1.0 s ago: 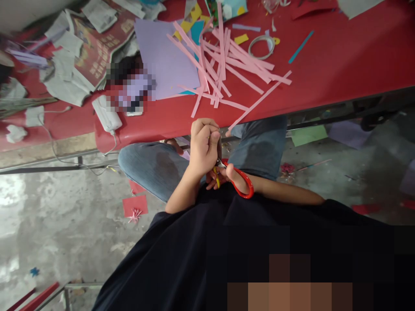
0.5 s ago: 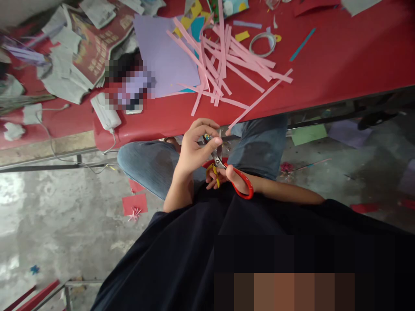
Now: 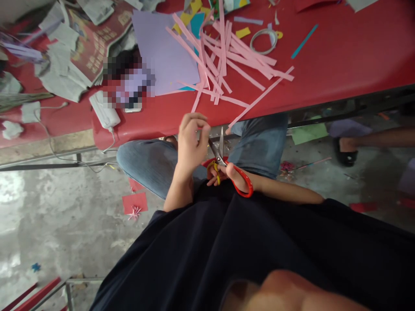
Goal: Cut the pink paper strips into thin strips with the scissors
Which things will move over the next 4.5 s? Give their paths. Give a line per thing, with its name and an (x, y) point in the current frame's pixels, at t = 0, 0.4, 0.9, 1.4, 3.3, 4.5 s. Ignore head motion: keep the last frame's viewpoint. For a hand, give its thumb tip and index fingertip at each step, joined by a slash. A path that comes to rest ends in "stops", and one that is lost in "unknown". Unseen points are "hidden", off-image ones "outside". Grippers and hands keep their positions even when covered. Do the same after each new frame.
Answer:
red and yellow handled scissors: (220, 161) (230, 150) (227, 151) (220, 138) (210, 138) (217, 136)
left hand: (214, 128)/(212, 133) (134, 133)/(171, 127) (181, 123)/(203, 128) (220, 135)/(218, 130) (189, 144)/(199, 159) (197, 139)/(201, 156)
right hand: (214, 168)/(205, 176) (242, 157)/(230, 174) (242, 152)/(223, 172) (221, 151)/(224, 146) (235, 125)/(240, 149) (242, 123)/(248, 147)

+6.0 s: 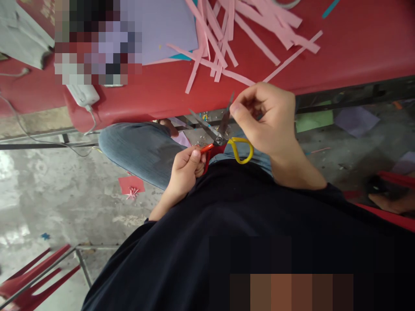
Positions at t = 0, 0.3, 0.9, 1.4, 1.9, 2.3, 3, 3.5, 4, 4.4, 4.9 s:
red and yellow handled scissors: (220, 140) (221, 139) (222, 137) (222, 140) (230, 144) (227, 141) (229, 140) (227, 139) (227, 139) (225, 137) (243, 128)
left hand: (200, 147)/(203, 163) (200, 149)/(204, 162) (201, 148)/(205, 162) (202, 147)/(204, 162) (209, 150)/(210, 165) (208, 149)/(209, 164) (215, 148)/(214, 163) (212, 146)/(213, 161) (210, 147)/(211, 161) (208, 141)/(206, 156) (227, 125)/(219, 144)
right hand: (231, 101)/(236, 111) (227, 109)/(233, 112) (239, 94)/(243, 108) (227, 112)/(231, 107) (248, 89)/(239, 113) (231, 110)/(234, 113) (241, 99)/(235, 117) (232, 110)/(230, 116) (260, 90)/(250, 120) (252, 119)/(253, 126) (257, 153)/(239, 153)

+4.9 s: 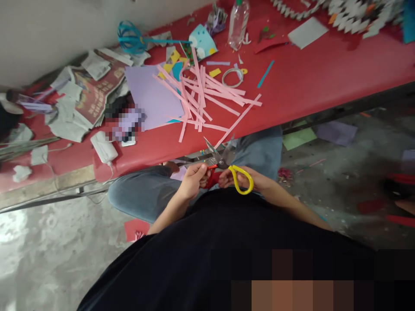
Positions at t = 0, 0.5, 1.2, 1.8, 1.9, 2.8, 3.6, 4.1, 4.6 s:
red and yellow handled scissors: (222, 163) (230, 165) (234, 157) (226, 162) (223, 164) (222, 165) (222, 161) (219, 147) (213, 93)
pink paper strip: (186, 118) (186, 118) (186, 118) (186, 118) (186, 118) (186, 118) (117, 153) (187, 180) (177, 120)
right hand: (236, 181)/(226, 182) (226, 189)/(222, 175) (223, 171)/(226, 161) (219, 175)/(220, 165) (218, 177)/(217, 168) (215, 175)/(219, 167) (217, 171)/(223, 168) (220, 174)/(224, 161) (202, 119)/(207, 101)

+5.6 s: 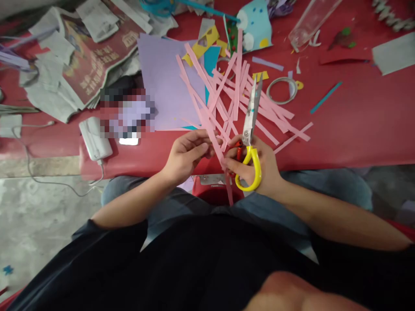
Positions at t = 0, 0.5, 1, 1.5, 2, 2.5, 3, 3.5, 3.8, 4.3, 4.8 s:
red and yellow handled scissors: (247, 140) (249, 146) (234, 155) (230, 167) (229, 169) (229, 170) (229, 170) (229, 169) (229, 169) (229, 167) (239, 160)
pink paper strip: (218, 151) (234, 178) (208, 160) (212, 164) (211, 167) stops
left hand: (211, 144)/(213, 133) (233, 153)/(226, 152) (223, 139)/(215, 151) (222, 152)/(218, 163) (224, 154)/(214, 167) (224, 156)/(215, 167) (223, 155)/(214, 166) (223, 156)/(212, 165) (225, 157)/(217, 168) (224, 155)/(215, 167) (225, 155)/(212, 167)
right hand: (220, 161)/(230, 146) (233, 164)/(230, 151) (234, 179)/(224, 159) (223, 192)/(219, 169) (219, 192)/(218, 166) (218, 191)/(217, 168) (217, 189)/(218, 169) (218, 186)/(224, 177) (218, 185)/(226, 177) (218, 185)/(226, 176) (231, 196)/(226, 158)

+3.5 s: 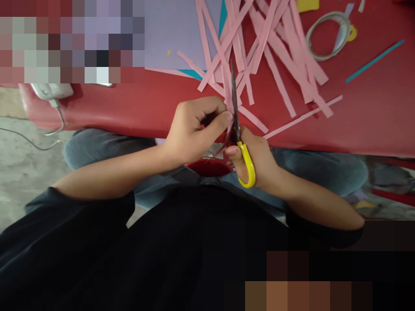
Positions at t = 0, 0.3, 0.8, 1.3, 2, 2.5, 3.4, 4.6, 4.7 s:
red and yellow handled scissors: (237, 135) (236, 134) (237, 132) (254, 123) (246, 134) (246, 134) (266, 119) (247, 131) (244, 133)
pink paper strip: (230, 114) (229, 114) (229, 112) (229, 111) (240, 128) (240, 129) (227, 105) (227, 107) (230, 112)
left hand: (235, 113)/(218, 125) (241, 112)/(223, 130) (240, 110)/(220, 129) (241, 110)/(217, 128) (252, 135)/(232, 146) (252, 139)/(231, 149) (241, 103)/(218, 121) (235, 106)/(217, 121) (239, 115)/(218, 130)
right hand: (220, 154)/(227, 145) (222, 151)/(229, 146) (221, 151)/(228, 144) (237, 167)/(234, 120) (232, 160)/(228, 133) (231, 160)/(230, 139) (227, 145)/(237, 125) unknown

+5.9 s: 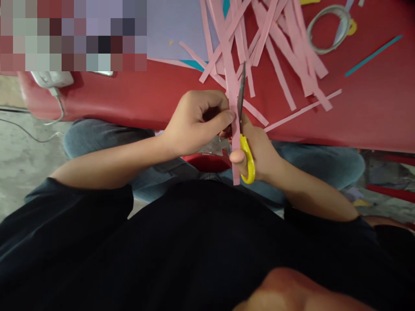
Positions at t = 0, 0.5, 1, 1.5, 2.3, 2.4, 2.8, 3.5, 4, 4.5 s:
red and yellow handled scissors: (241, 130) (240, 130) (241, 130) (240, 128) (245, 123) (248, 119) (247, 122) (235, 123) (236, 128) (283, 104)
pink paper strip: (234, 111) (234, 111) (234, 110) (233, 109) (233, 110) (232, 109) (233, 99) (217, 70) (203, 54) (174, 34)
left hand: (245, 114)/(223, 128) (244, 114)/(221, 127) (239, 116)/(221, 128) (240, 115)/(221, 128) (240, 115)/(222, 130) (242, 115)/(222, 130) (246, 122)/(224, 133) (234, 77)/(209, 103) (215, 47)/(197, 81) (223, 94)/(215, 98)
right hand: (227, 162)/(220, 121) (225, 153)/(221, 125) (224, 153)/(222, 131) (227, 154)/(227, 138) (229, 139)/(232, 135) (231, 135)/(234, 131) (240, 153)/(231, 134) (232, 139)/(229, 128) (260, 149)/(224, 131) (262, 115)/(251, 110)

